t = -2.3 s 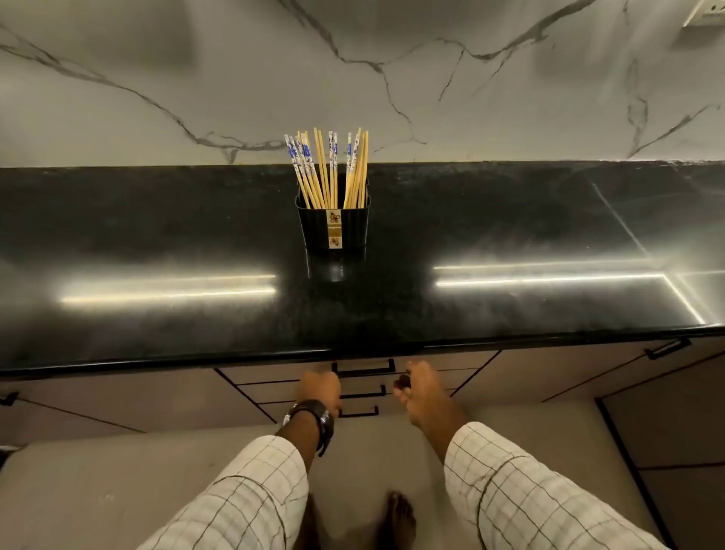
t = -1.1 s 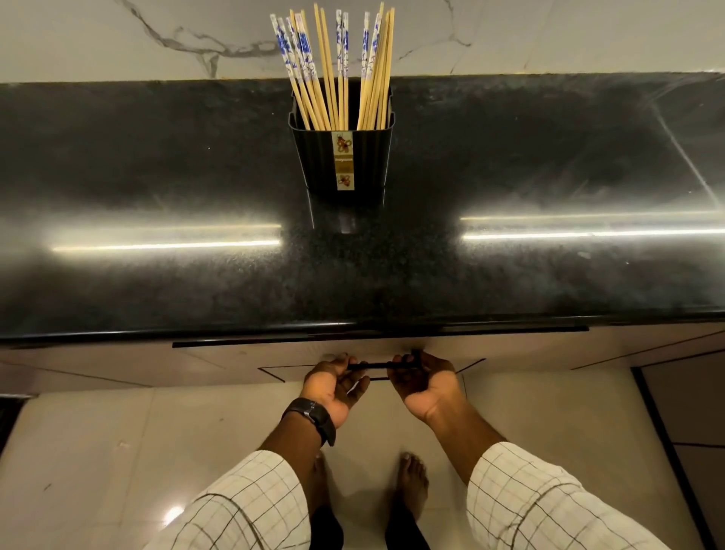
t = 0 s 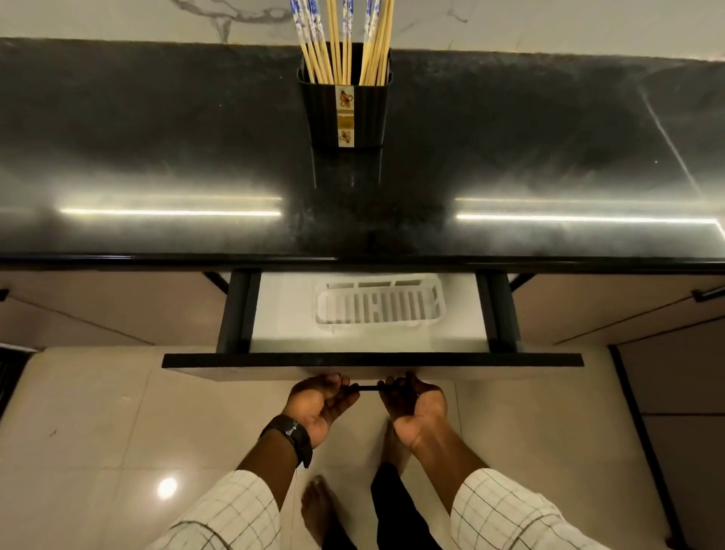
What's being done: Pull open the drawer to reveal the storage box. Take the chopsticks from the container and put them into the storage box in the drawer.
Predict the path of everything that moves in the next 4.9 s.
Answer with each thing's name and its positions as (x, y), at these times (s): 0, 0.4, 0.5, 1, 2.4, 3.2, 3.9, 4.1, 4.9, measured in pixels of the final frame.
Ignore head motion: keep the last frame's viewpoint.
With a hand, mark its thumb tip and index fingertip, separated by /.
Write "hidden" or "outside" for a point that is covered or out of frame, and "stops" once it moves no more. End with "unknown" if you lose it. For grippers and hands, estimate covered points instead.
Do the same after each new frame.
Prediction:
kitchen drawer with black handle: (369, 329) (370, 336) (370, 337) (369, 333) (367, 352) stops
bunch of blue-patterned wooden chopsticks: (369, 40) (369, 40) (369, 40) (369, 40) (369, 40) (371, 58) (359, 45) (360, 28) outside
left hand: (340, 390)/(344, 382) (338, 407)/(342, 399) (338, 407)/(342, 405) (336, 401)/(344, 408) (319, 72)/(329, 84) (345, 40)/(338, 2) (337, 45)/(340, 17) (336, 43)/(340, 14) outside
right hand: (404, 377)/(398, 370) (406, 394)/(402, 386) (406, 396)/(402, 389) (410, 395)/(404, 391) (380, 75)/(369, 73) (368, 13)/outside outside outside outside

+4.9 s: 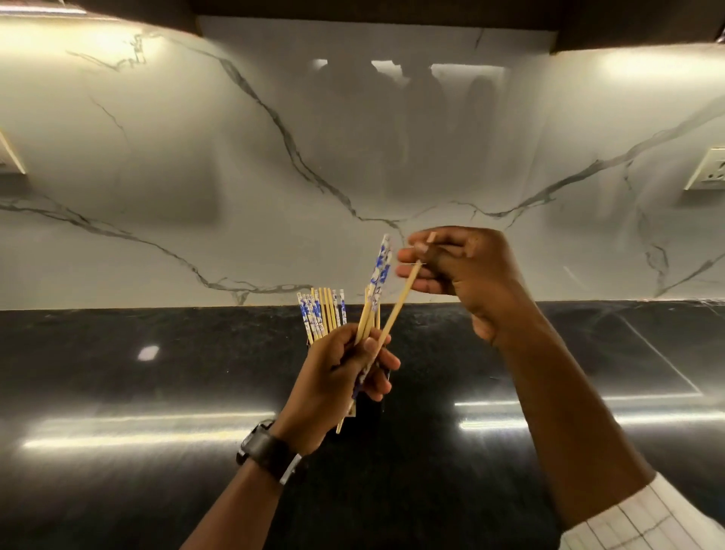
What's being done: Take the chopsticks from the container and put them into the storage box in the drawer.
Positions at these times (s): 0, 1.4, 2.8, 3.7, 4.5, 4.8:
bunch of blue-patterned wooden chopsticks: (368, 323) outside hidden hidden hidden hidden
bunch of blue-patterned wooden chopsticks: (377, 339) (377, 339) (377, 339) (373, 335) (361, 302) (372, 305)
left hand: (367, 341)/(382, 343) outside outside (348, 344)/(353, 334) (368, 319)/(373, 313) (370, 318)/(379, 316)
right hand: (421, 246)/(414, 242) outside outside (369, 315)/(385, 297) (352, 280)/(353, 266) (367, 271)/(367, 261)

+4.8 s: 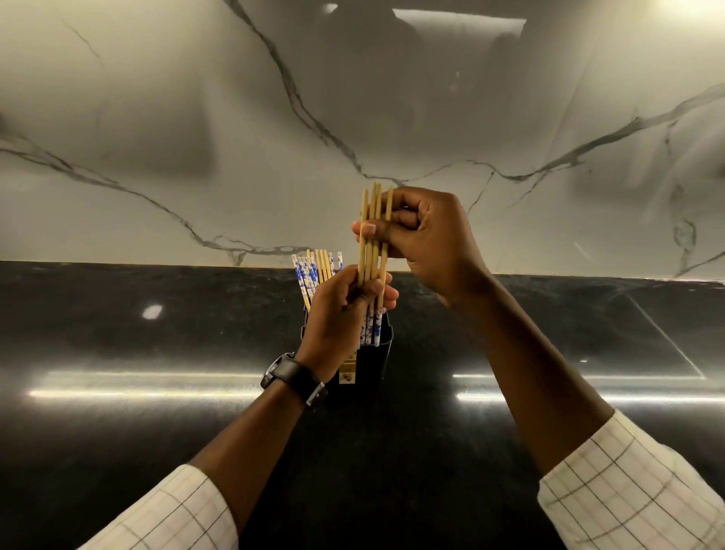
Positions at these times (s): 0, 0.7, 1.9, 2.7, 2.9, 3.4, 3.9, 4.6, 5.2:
bunch of blue-patterned wooden chopsticks: (373, 266) (403, 313) outside outside outside outside outside outside hidden
left hand: (370, 282)/(380, 280) (347, 333)/(362, 335) outside outside outside outside outside (326, 361)/(341, 368) (304, 294)/(318, 284)
right hand: (369, 227)/(370, 216) (433, 273)/(432, 263) outside outside outside outside outside (377, 364)/(374, 360) (330, 282)/(345, 265)

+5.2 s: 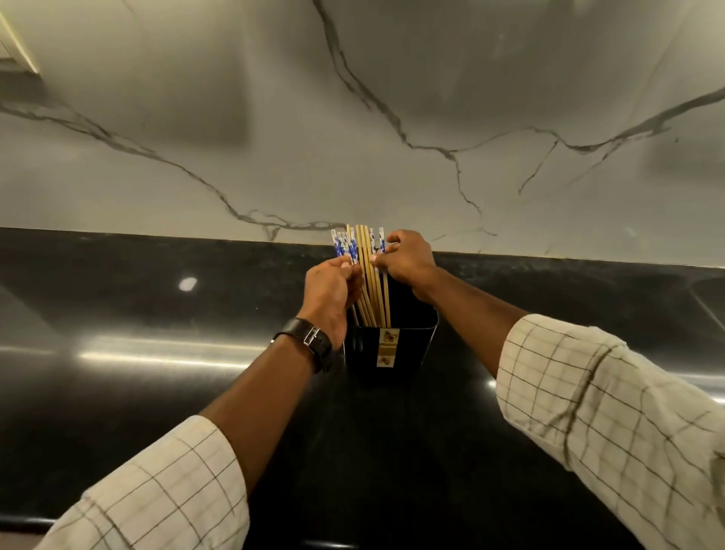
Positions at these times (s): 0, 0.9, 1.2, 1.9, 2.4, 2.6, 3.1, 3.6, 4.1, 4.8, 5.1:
bunch of blue-patterned wooden chopsticks: (379, 284) (416, 245) (533, 252) (413, 418) (371, 507) outside outside outside hidden hidden hidden
left hand: (344, 272)/(360, 261) (401, 255)/(409, 249) (339, 280)/(346, 271) (382, 403)/(397, 386) (367, 487)/(375, 471) (357, 533)/(363, 520) outside outside (385, 492)/(377, 549) (323, 281)/(337, 273) (317, 282)/(321, 272)
right hand: (369, 260)/(385, 243) (423, 203)/(422, 189) (625, 240)/(612, 229) (465, 454)/(464, 437) outside/(435, 545) outside outside outside (447, 469)/(424, 489) (341, 264)/(357, 254) (336, 260)/(351, 255)

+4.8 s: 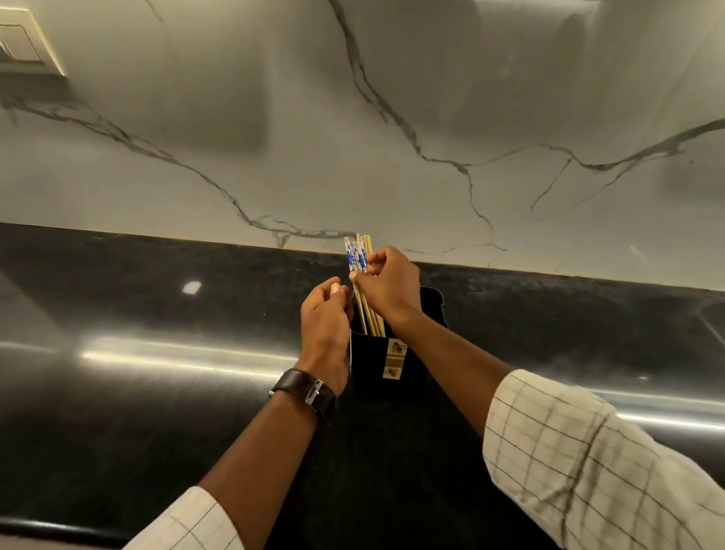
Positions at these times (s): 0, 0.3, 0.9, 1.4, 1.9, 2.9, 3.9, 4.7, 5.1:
bunch of blue-patterned wooden chopsticks: (366, 288) (361, 285) (369, 291) (449, 242) (546, 428) outside hidden hidden hidden
bunch of blue-patterned wooden chopsticks: hidden hidden hidden (366, 282) (366, 282) (366, 282) (366, 282) (373, 296) (377, 295)
left hand: (336, 289)/(350, 282) (329, 289)/(333, 280) (336, 294)/(338, 280) (430, 284)/(446, 284) (432, 478)/(444, 470) outside (345, 498)/(369, 508) (339, 300)/(338, 292) (345, 309)/(339, 296)
right hand: (353, 272)/(369, 263) (347, 269)/(363, 264) (357, 280)/(369, 264) (476, 204)/(461, 193) (608, 428)/(604, 408) outside (408, 541)/(399, 533) (352, 286)/(374, 255) (358, 281)/(365, 270)

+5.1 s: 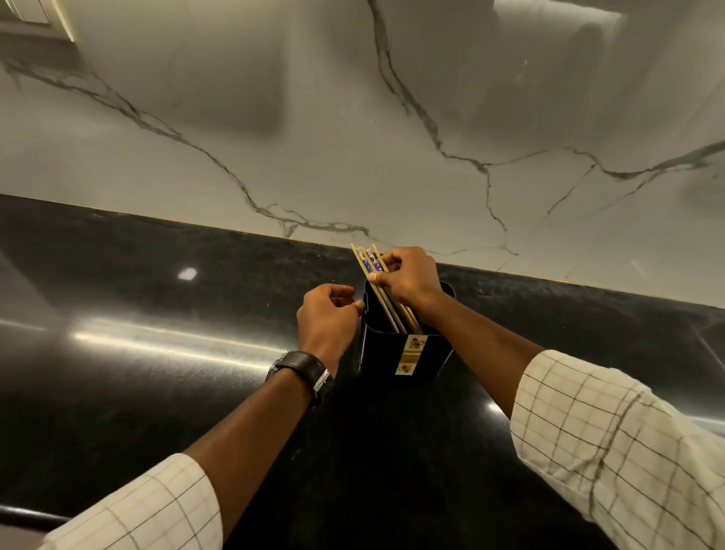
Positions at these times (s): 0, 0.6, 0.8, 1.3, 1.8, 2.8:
bunch of blue-patterned wooden chopsticks: (387, 293) (410, 263) (438, 237) (552, 306) (486, 354) (392, 518)
left hand: (358, 304)/(351, 290) (370, 291)/(363, 276) (427, 261)/(418, 231) (524, 353)/(539, 363) (480, 339)/(493, 328) (411, 546)/(422, 533)
right hand: (371, 276)/(378, 265) (401, 233)/(404, 224) (452, 201)/(448, 185) (667, 274)/(655, 273) (649, 419)/(661, 416) outside

